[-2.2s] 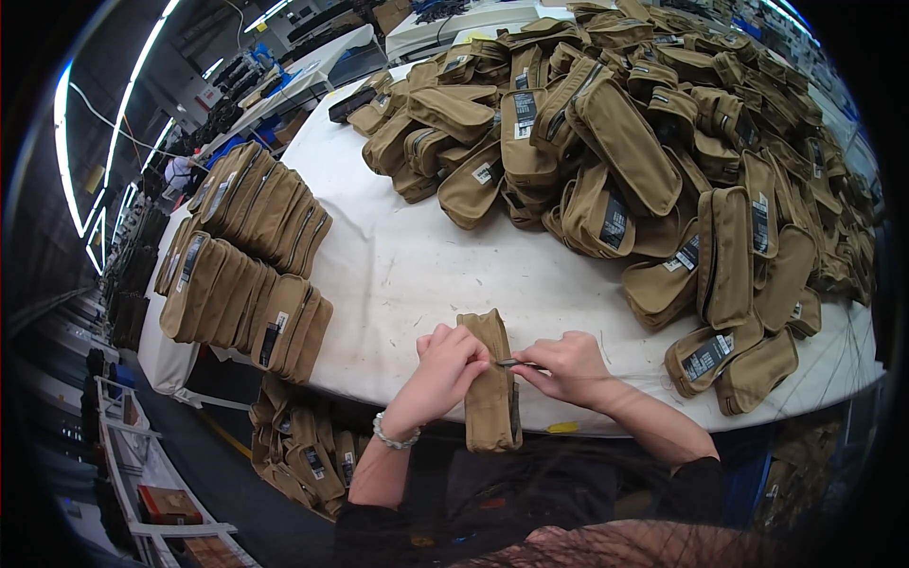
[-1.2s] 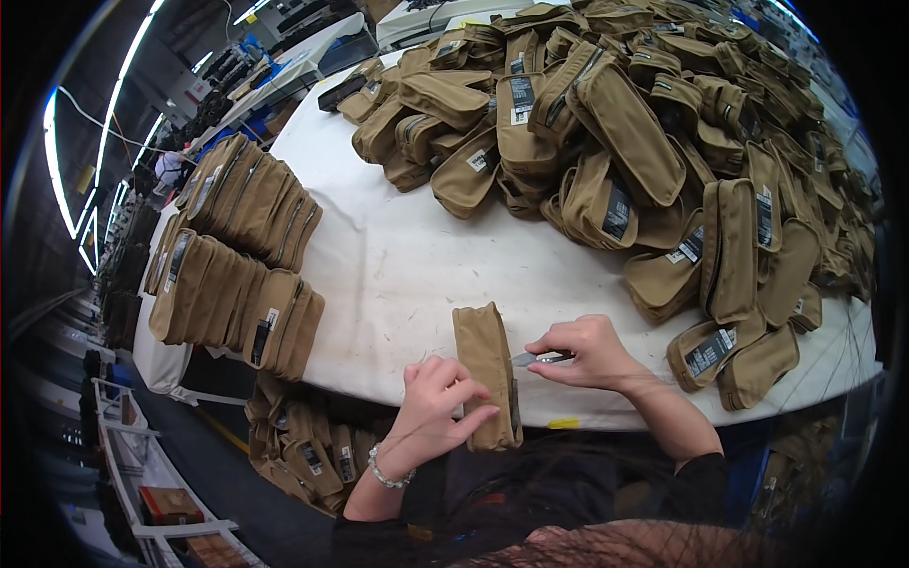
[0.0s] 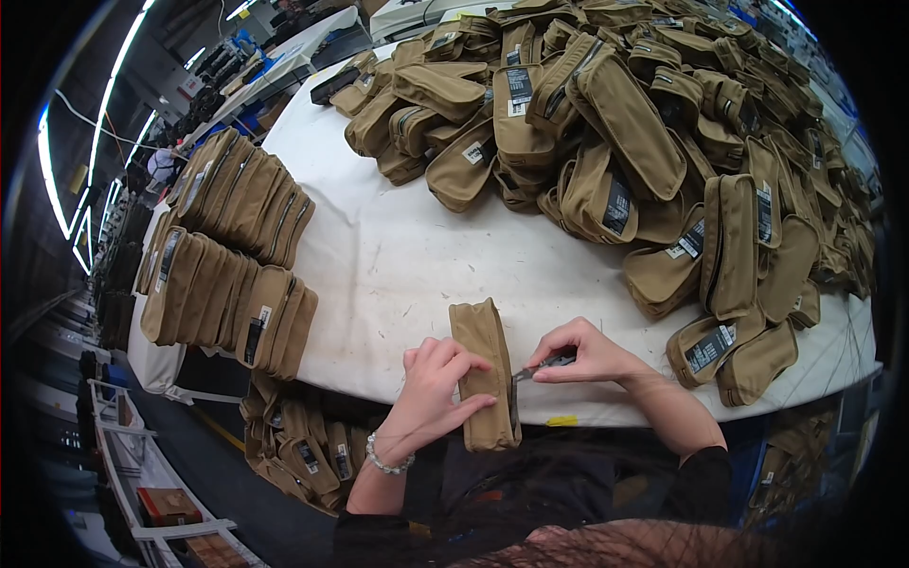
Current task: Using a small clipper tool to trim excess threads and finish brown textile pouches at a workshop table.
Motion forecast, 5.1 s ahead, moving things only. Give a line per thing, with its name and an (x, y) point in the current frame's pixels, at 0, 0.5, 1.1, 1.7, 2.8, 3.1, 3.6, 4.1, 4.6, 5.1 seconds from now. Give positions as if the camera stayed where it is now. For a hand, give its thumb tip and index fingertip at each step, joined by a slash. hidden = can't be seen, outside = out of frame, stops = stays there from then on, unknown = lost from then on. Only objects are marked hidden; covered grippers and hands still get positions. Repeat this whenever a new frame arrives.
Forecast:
brown zippered fabric pouch: (484, 375) (486, 376) (486, 373) (485, 373) (489, 369) (483, 351) (491, 353) (498, 358) stops
small metal thread clipper: (540, 366) (527, 373) (532, 367) (535, 369) (528, 368) (537, 357) (535, 358) (534, 365) (544, 343) (541, 343)
left hand: (492, 400)/(483, 371) (494, 401)/(490, 370) (493, 400)/(492, 389) (485, 395)/(489, 387) (489, 359)/(486, 355) (507, 382)/(496, 362) (502, 358)/(498, 355) (506, 372)/(501, 355) (507, 376)/(507, 375) (508, 368)/(505, 369)
right hand: (536, 381)/(531, 371) (525, 384)/(523, 369) (528, 379)/(527, 364) (532, 379)/(537, 365) (513, 389)/(505, 378) (517, 376)/(510, 367) (516, 378)/(519, 366) (517, 387)/(520, 370) (524, 360)/(522, 361) (522, 355)/(524, 362)

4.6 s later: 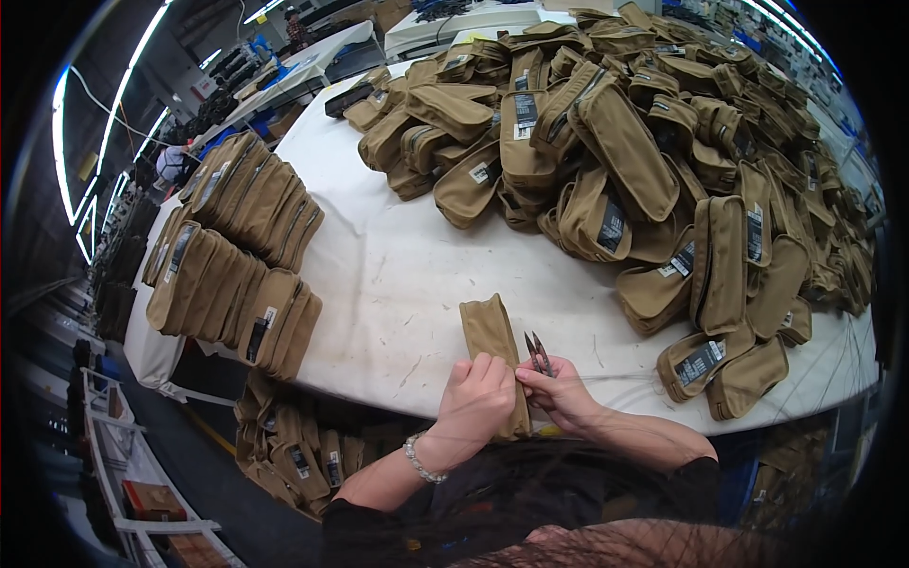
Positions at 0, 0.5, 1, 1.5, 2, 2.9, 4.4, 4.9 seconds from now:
small metal thread clipper: (538, 355) (535, 355) (543, 363) (531, 366) (545, 360) (552, 344) (589, 407) (573, 300)
left hand: (502, 385)/(502, 383) (503, 377)/(500, 377) (505, 377)/(499, 376) (503, 377)/(497, 380) (472, 418)/(456, 414) (518, 382)/(507, 326) (502, 370)/(506, 331) (479, 333)/(526, 326)
right hand: (519, 371)/(517, 372) (517, 366)/(518, 373) (539, 374)/(540, 356) (527, 378)/(533, 362) (542, 371)/(547, 356) (547, 352)/(541, 332) (596, 430)/(570, 424) (555, 319)/(570, 315)

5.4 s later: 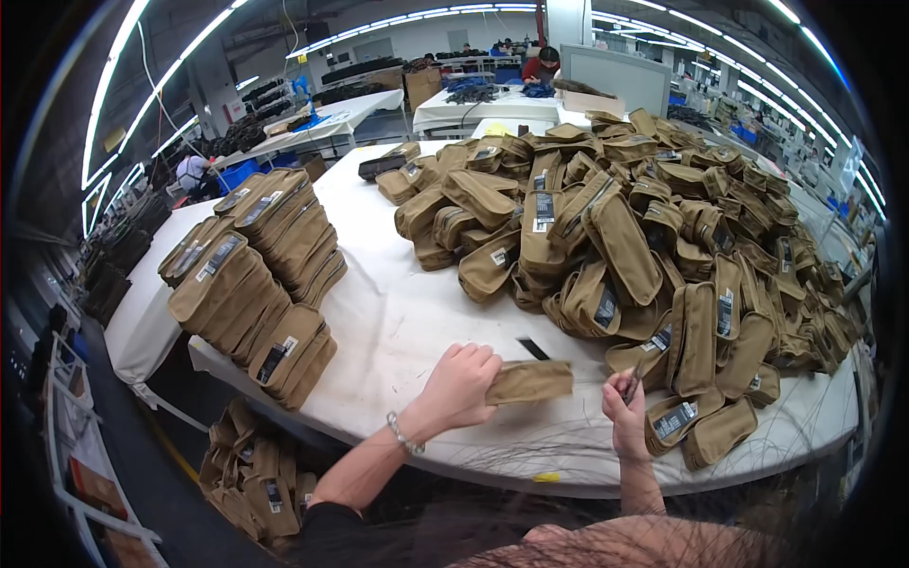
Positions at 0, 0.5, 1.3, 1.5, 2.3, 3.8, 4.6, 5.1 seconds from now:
brown zippered fabric pouch: (511, 382) (498, 424) (498, 435) (500, 436) (502, 436) (504, 435) (482, 414) (482, 414)
small metal thread clipper: (631, 383) (558, 433) (562, 437) (564, 438) (553, 440) (535, 446) (542, 426) (551, 417)
left hand: (489, 404)/(494, 378) (485, 472)/(480, 440) (519, 438)/(518, 426) (520, 434)/(518, 428) (519, 431)/(518, 427) (513, 429)/(511, 432) (496, 510)/(481, 493) (488, 504)/(474, 491)
right hand: (603, 389)/(618, 388) (527, 436)/(546, 435) (531, 441)/(552, 439) (538, 442)/(553, 442) (545, 444)/(550, 431) (527, 454)/(541, 446) (533, 433)/(536, 424) (550, 422)/(547, 424)

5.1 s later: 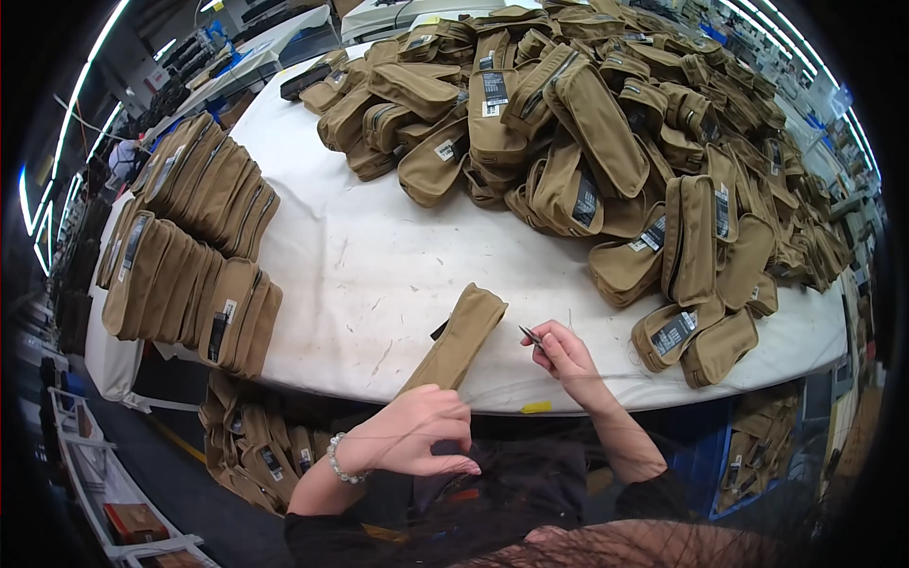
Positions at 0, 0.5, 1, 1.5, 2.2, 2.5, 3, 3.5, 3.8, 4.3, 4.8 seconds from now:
small metal thread clipper: (534, 339) (523, 354) (521, 366) (504, 385) (501, 383) (500, 385) (497, 390) (494, 393) (491, 391) (506, 389) (520, 369)
left hand: (476, 460)/(458, 445) (474, 399)/(466, 367) (481, 398)/(466, 363) (481, 397)/(461, 358) (479, 386)/(465, 375) (472, 381)/(465, 379) (469, 385)/(462, 385) (463, 379)/(456, 381) (462, 381)/(456, 381) (450, 428)/(434, 414) (464, 395)/(457, 357)
right hand: (534, 346)/(530, 347) (481, 371)/(500, 349) (516, 364)/(521, 338) (505, 392)/(497, 367) (496, 389)/(498, 362) (495, 390)/(498, 365) (490, 394)/(495, 373) (488, 401)/(494, 382) (489, 399)/(493, 385) (504, 396)/(508, 382) (508, 372)/(515, 355)

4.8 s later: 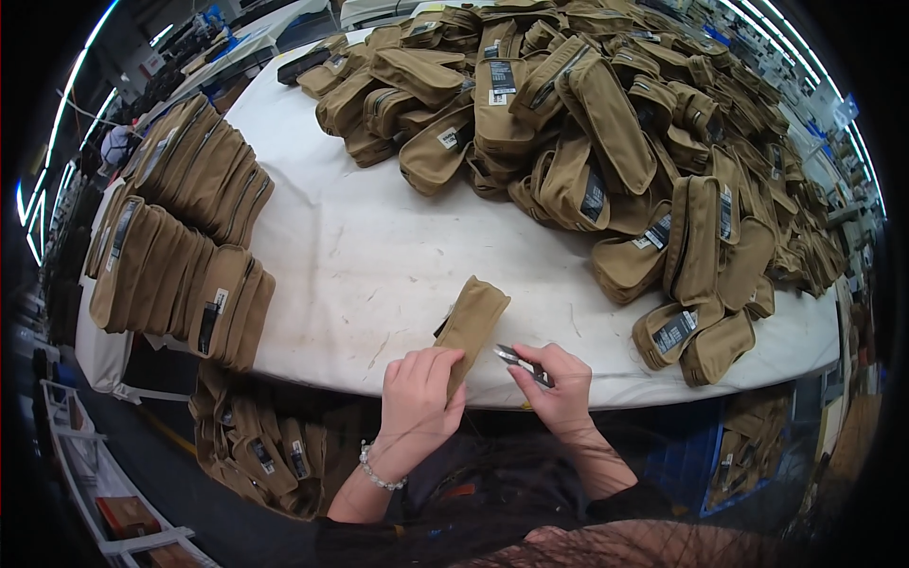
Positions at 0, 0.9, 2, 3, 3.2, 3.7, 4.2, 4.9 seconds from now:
brown zippered fabric pouch: (460, 342) (449, 347) (456, 348) (477, 362) (475, 360) (472, 356) (474, 361) (492, 365)
small metal thread clipper: (523, 365) (480, 347) hidden (538, 382) (563, 350) (545, 349) (559, 340) (546, 348)
left hand: (465, 391)/(459, 352) (441, 349)/(450, 331) (445, 359)/(450, 341) (497, 409)/(502, 394) (492, 389)/(486, 378) (509, 379)/(495, 375) (488, 501)/(495, 496) (486, 394)/(483, 370)
right hand: (510, 367)/(518, 350) (464, 349)/(472, 329) (500, 390)/(509, 372) (527, 385)/(542, 359) (526, 354)/(540, 328) (522, 340)/(529, 320) (534, 334)/(535, 323) (529, 343)/(546, 322)

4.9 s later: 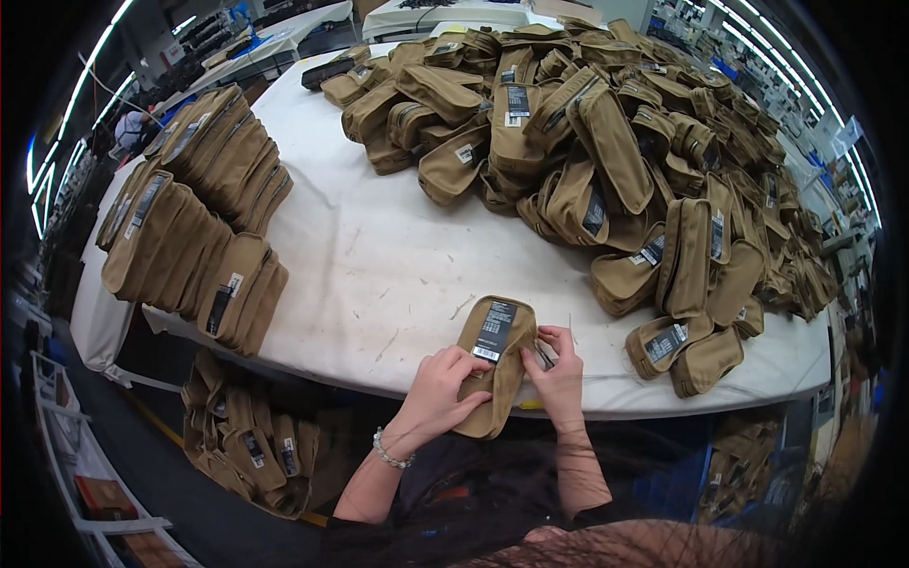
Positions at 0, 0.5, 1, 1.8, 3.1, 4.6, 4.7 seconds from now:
brown zippered fabric pouch: (491, 366) (497, 370) (511, 375) stops
small metal thread clipper: (543, 354) (529, 392) (556, 392) (542, 387) (553, 385) stops
left hand: (485, 392)/(484, 369) (496, 389)/(493, 386) (516, 384)/(514, 383) (523, 387)/(521, 386) (519, 441)/(533, 419) stops
right hand: (526, 348)/(543, 329) (497, 400)/(527, 389) (523, 401)/(546, 390) (543, 400)/(550, 377) (556, 393)/(561, 379) stops

